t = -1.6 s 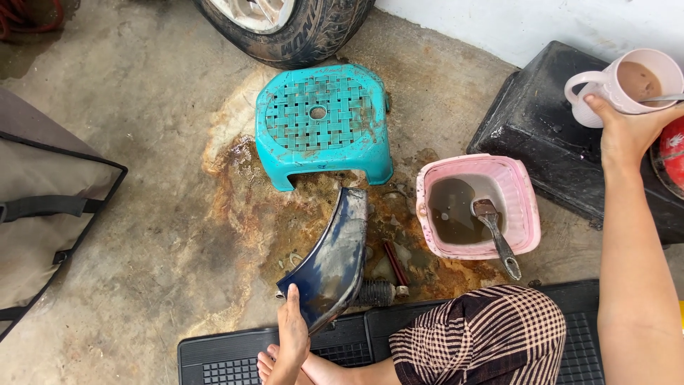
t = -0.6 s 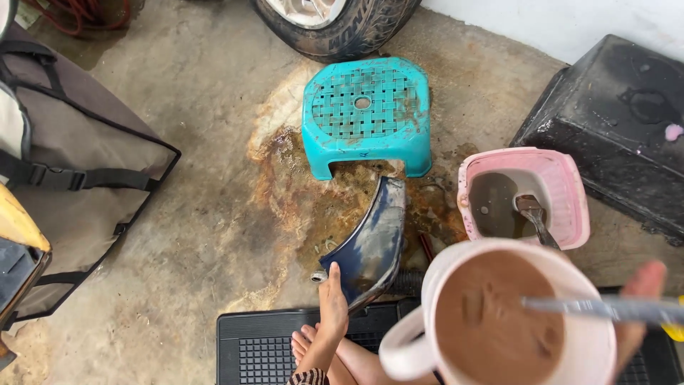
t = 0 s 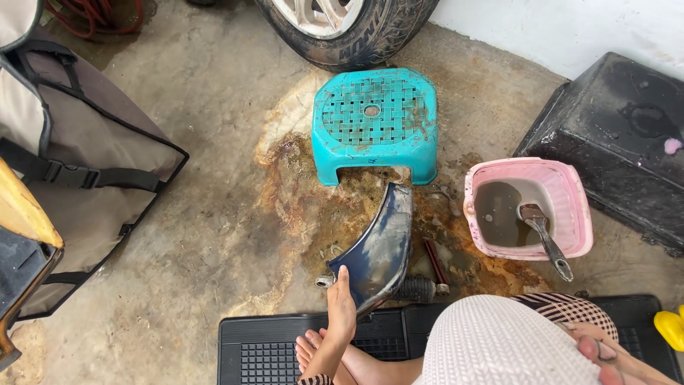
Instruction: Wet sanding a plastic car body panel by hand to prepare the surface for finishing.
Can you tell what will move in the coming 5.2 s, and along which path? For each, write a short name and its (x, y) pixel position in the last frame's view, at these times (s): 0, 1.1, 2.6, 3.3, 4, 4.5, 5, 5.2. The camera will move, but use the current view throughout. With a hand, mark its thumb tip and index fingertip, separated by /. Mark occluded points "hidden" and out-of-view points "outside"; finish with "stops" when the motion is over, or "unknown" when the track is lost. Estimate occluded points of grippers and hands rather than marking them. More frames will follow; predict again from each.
pink mug with spoon: (508, 348) (522, 338) (522, 338) (644, 162) outside (637, 119) stops
folded dark red sandpaper: (435, 261) (435, 261) (435, 261) (435, 261) (435, 261) (435, 261) (439, 236) (488, 199)
left hand: (342, 269)/(340, 296) (342, 269)/(341, 294) (343, 268)/(341, 295) (342, 269)/(339, 295) (338, 272)/(336, 298) (344, 271)/(341, 296) (349, 270)/(357, 285) (348, 269)/(346, 297)
right hand: (605, 341)/(569, 329) (632, 349)/(600, 334) (626, 348)/(596, 335) (578, 166)/outside (650, 104)/outside (460, 247)/(452, 241) (432, 241)/(440, 231) (488, 201)/(503, 192)

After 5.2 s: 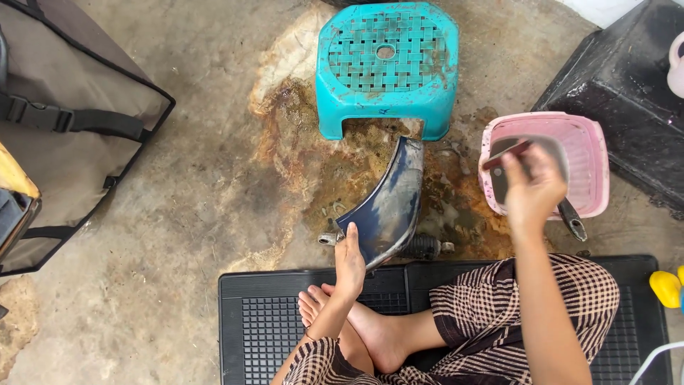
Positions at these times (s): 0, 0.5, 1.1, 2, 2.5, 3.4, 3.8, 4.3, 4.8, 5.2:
folded dark red sandpaper: (506, 154) (501, 166) (527, 139) (518, 147) (484, 166) (391, 231) (407, 189) (394, 199) (381, 209) (405, 185)
left hand: (351, 225)/(349, 254) (349, 226)/(348, 254) (350, 228)/(350, 253) (350, 225)/(350, 251) (354, 225)/(366, 252) (350, 229)/(368, 256) stops
right hand: (506, 156)/(523, 146) (499, 159)/(508, 151) (527, 135)/(548, 123) (519, 145)/(542, 137) (468, 163)/(461, 152) (390, 232)/(373, 232) (401, 190)/(391, 187) (390, 201)/(381, 202) (383, 212)/(371, 211) (411, 186)/(399, 181)

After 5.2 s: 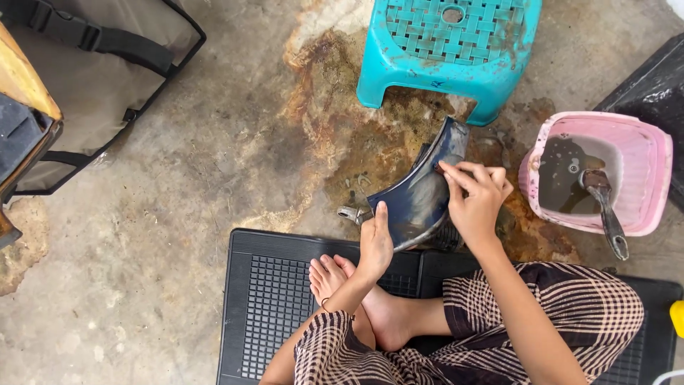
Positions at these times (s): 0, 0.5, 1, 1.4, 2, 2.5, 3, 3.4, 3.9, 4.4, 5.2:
folded dark red sandpaper: (447, 170) (431, 216) (418, 231) (411, 231) (423, 225) (431, 222) (433, 220) (421, 232) (433, 223) (434, 213) (431, 217)
right hand: (454, 172)/(442, 165) (437, 211)/(424, 208) (428, 231)/(412, 231) (421, 234)/(400, 234) (434, 222)/(414, 222) (431, 221)/(413, 222) (435, 220)/(416, 219) (420, 238)/(398, 240) (419, 236)/(404, 239) (422, 232)/(404, 236) (415, 240)/(399, 245)

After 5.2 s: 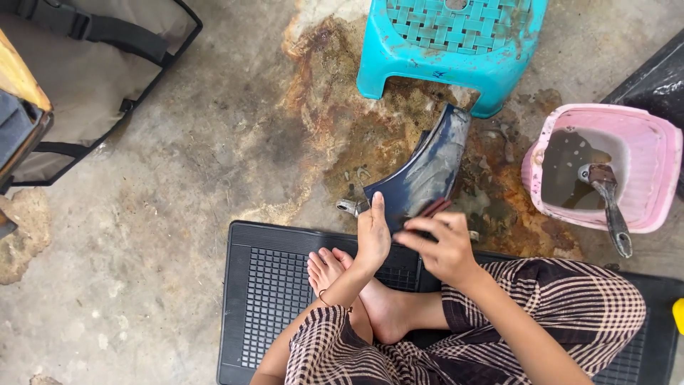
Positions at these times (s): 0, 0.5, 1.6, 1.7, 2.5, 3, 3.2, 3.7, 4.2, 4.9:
dark blue plastic body panel: (424, 174) (425, 172) (435, 180) (434, 182) (431, 181) (437, 181) (434, 178) (433, 182) (431, 176) (429, 175)
folded dark red sandpaper: (430, 212) (434, 213) (457, 199) (455, 198) (449, 197) (434, 225) (454, 208) (429, 226) (420, 227) (418, 216)
left hand: (373, 200)/(392, 222) (373, 195)/(389, 223) (393, 193)/(391, 226) (392, 193)/(392, 225) (390, 189)/(386, 221) (394, 195)/(392, 224) (390, 194)/(390, 230) (384, 197)/(384, 229) (385, 199)/(404, 212) (385, 196)/(405, 223)
right hand: (413, 236)/(397, 240) (414, 233)/(399, 239) (453, 204)/(445, 193) (453, 205)/(445, 193) (451, 204)/(441, 192) (438, 239)/(425, 229) (459, 213)/(449, 205) (432, 229)/(418, 226) (421, 233)/(408, 233) (417, 218)/(401, 218)

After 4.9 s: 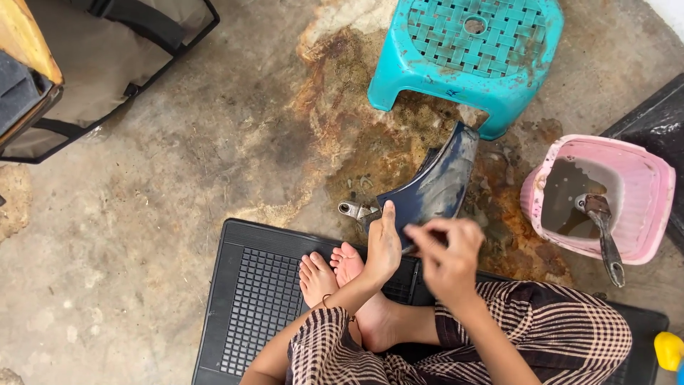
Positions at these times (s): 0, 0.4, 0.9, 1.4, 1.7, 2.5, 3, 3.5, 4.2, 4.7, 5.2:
folded dark red sandpaper: (423, 232) (423, 220) (423, 224) (433, 225) (433, 232) (428, 249) (423, 248) (423, 249) (441, 238) (435, 237) (432, 234)
right hand: (422, 234)/(406, 233) (429, 215)/(412, 211) (434, 216)/(418, 213) (442, 223)/(427, 219) (440, 233)/(427, 229) (432, 251)/(413, 251) (426, 250)/(411, 250) (425, 254)/(413, 252) (446, 239)/(430, 235) (438, 239)/(424, 234) (436, 234)/(421, 231)

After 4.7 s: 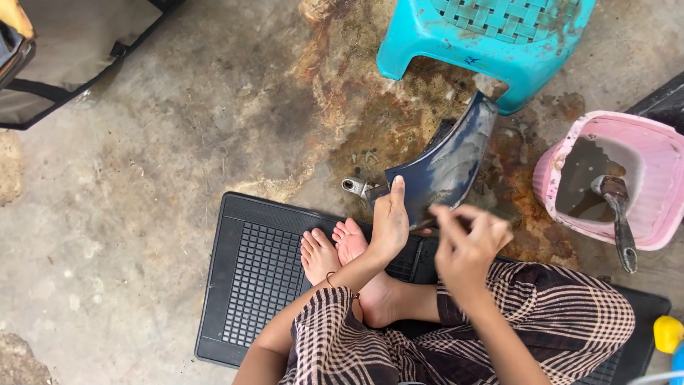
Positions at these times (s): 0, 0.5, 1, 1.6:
folded dark red sandpaper: (444, 215) (441, 212) (440, 209) (589, 176)
right hand: (447, 217)/(432, 212) (445, 212)/(430, 208) (442, 209)/(425, 206) (592, 180)/(598, 172)

